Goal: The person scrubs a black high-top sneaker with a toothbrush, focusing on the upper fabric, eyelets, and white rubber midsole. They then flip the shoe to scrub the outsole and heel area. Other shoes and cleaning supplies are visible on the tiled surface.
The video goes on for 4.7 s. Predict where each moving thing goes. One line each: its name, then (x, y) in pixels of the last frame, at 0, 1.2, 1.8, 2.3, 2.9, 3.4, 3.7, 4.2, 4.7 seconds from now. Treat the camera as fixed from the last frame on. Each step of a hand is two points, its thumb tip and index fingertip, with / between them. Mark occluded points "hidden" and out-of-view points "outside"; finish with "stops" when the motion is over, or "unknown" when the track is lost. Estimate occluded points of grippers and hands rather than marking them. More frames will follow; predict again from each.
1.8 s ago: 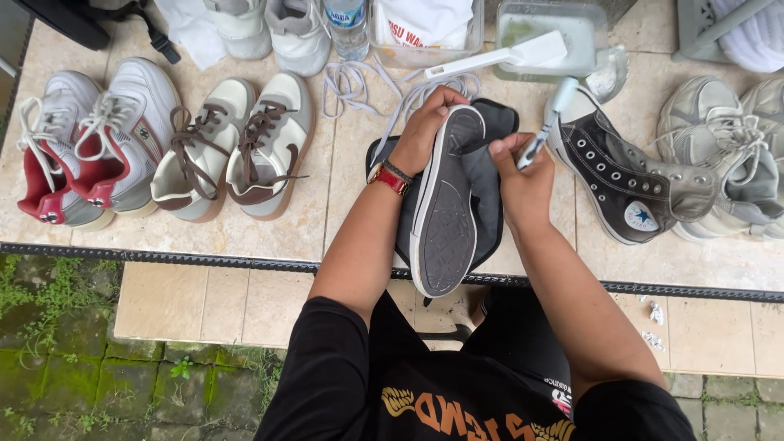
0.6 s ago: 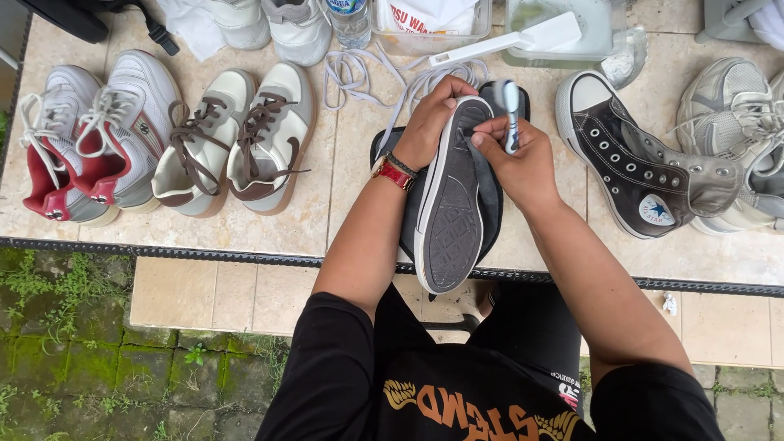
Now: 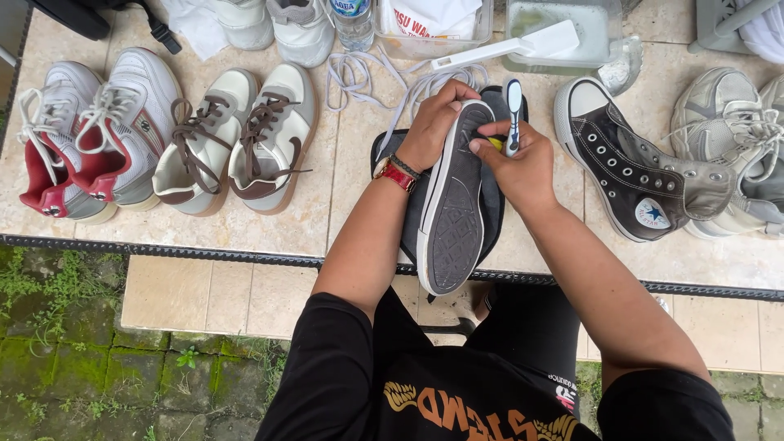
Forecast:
toothbrush: (513, 120) (482, 111) (487, 115) (485, 120) (484, 125) (523, 132) (529, 145) (520, 156) (521, 142)
right hand: (472, 143)/(482, 134) (475, 131)/(477, 130) (475, 134)/(475, 134) (474, 134)/(476, 132) (474, 136)/(475, 134) (498, 156)/(499, 142) (492, 149)/(506, 142) (481, 152)/(484, 145) (482, 140)/(486, 130)

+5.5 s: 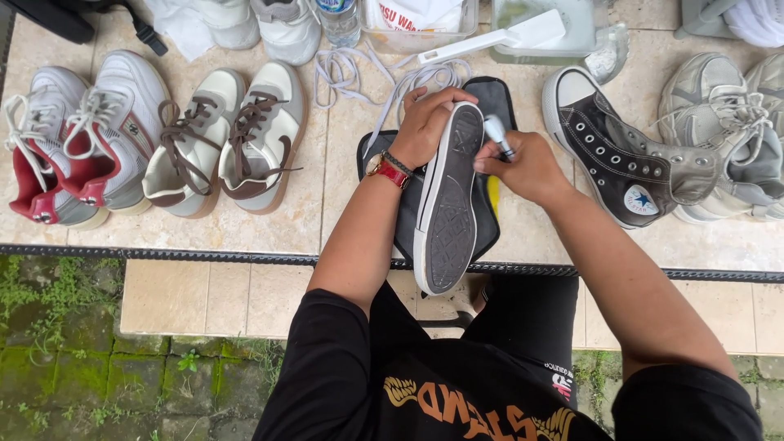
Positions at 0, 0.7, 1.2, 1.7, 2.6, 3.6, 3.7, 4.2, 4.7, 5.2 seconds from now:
black high-top sneaker: (447, 198) (449, 200) (463, 197) (475, 204) (435, 130) (443, 175) (436, 173) (426, 165) stops
toothbrush: (503, 143) (575, 162) (524, 165) (532, 171) (518, 193) (540, 137) (541, 137) (549, 161) (507, 207) (519, 183)
gray and yellow cloth: (484, 187) (499, 172) (468, 209) stops
left hand: (447, 101)/(476, 97) (455, 107)/(474, 94) (463, 123)/(455, 124) (491, 214)/(470, 177) (420, 169)/(401, 131) (413, 192)/(404, 146) (457, 206)/(444, 151) (458, 186)/(458, 141) (466, 180)/(447, 145) (466, 184)/(445, 148)
right hand: (476, 168)/(478, 158) (553, 157)/(547, 150) (519, 177)/(504, 177) (525, 182)/(514, 180) (534, 199)/(492, 194) (507, 173)/(514, 139) (506, 172)/(513, 136) (554, 171)/(535, 153) (518, 219)/(510, 192) (528, 205)/(524, 172)

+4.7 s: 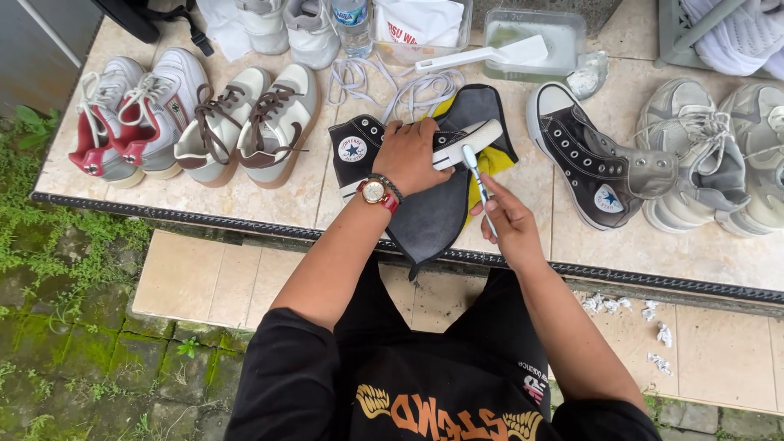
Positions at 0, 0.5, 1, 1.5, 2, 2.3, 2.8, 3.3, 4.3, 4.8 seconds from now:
toothbrush: (481, 191) (492, 168) (484, 170) (500, 168) (489, 183) (496, 179) (498, 167) (487, 188) (469, 214) (502, 185)
right hand: (491, 203)/(485, 178) (500, 189)/(497, 158) (495, 194)/(486, 160) (510, 186)/(501, 158) (504, 197)/(488, 172) (510, 201)/(490, 172) (508, 191)/(501, 157) (495, 207)/(491, 179) (471, 221)/(463, 186) (504, 192)/(500, 159)

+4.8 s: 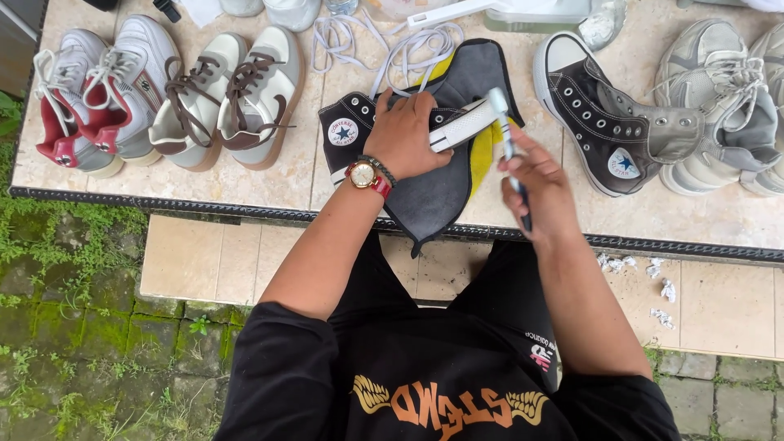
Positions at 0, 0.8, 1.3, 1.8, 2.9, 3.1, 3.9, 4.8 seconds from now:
toothbrush: (510, 156) (511, 150) (494, 159) (467, 172) (471, 167) (509, 148) (507, 151) (524, 120)
left hand: (448, 150)/(433, 111) (450, 153)/(448, 100) (451, 151)/(449, 94) (452, 154)/(454, 87) (460, 159)/(445, 62) (459, 158)/(445, 62) (453, 150)/(449, 62) (455, 153)/(451, 63)
right hand: (513, 163)/(508, 126) (514, 163)/(517, 131) (499, 177)/(497, 147) (479, 191)/(470, 162) (479, 190)/(473, 156) (509, 160)/(512, 126) (512, 161)/(511, 130) (549, 146)/(528, 112)

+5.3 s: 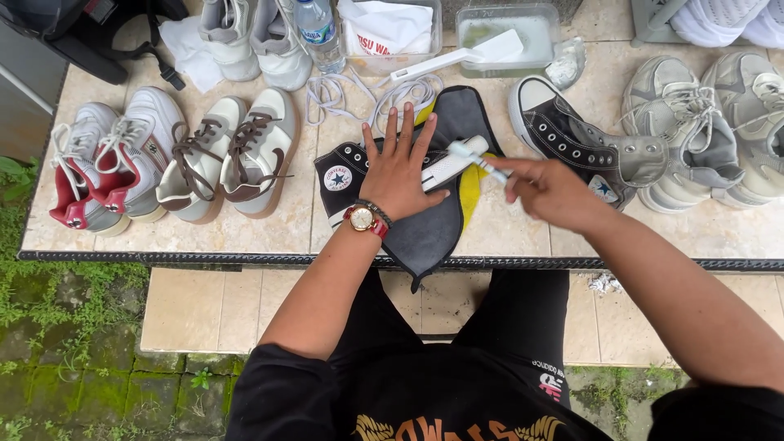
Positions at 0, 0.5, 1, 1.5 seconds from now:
toothbrush: (491, 169) (505, 158) (518, 159) (504, 165)
right hand: (520, 185)/(489, 158) (532, 172)/(501, 149) (538, 179)/(516, 151) (517, 197)/(504, 159)

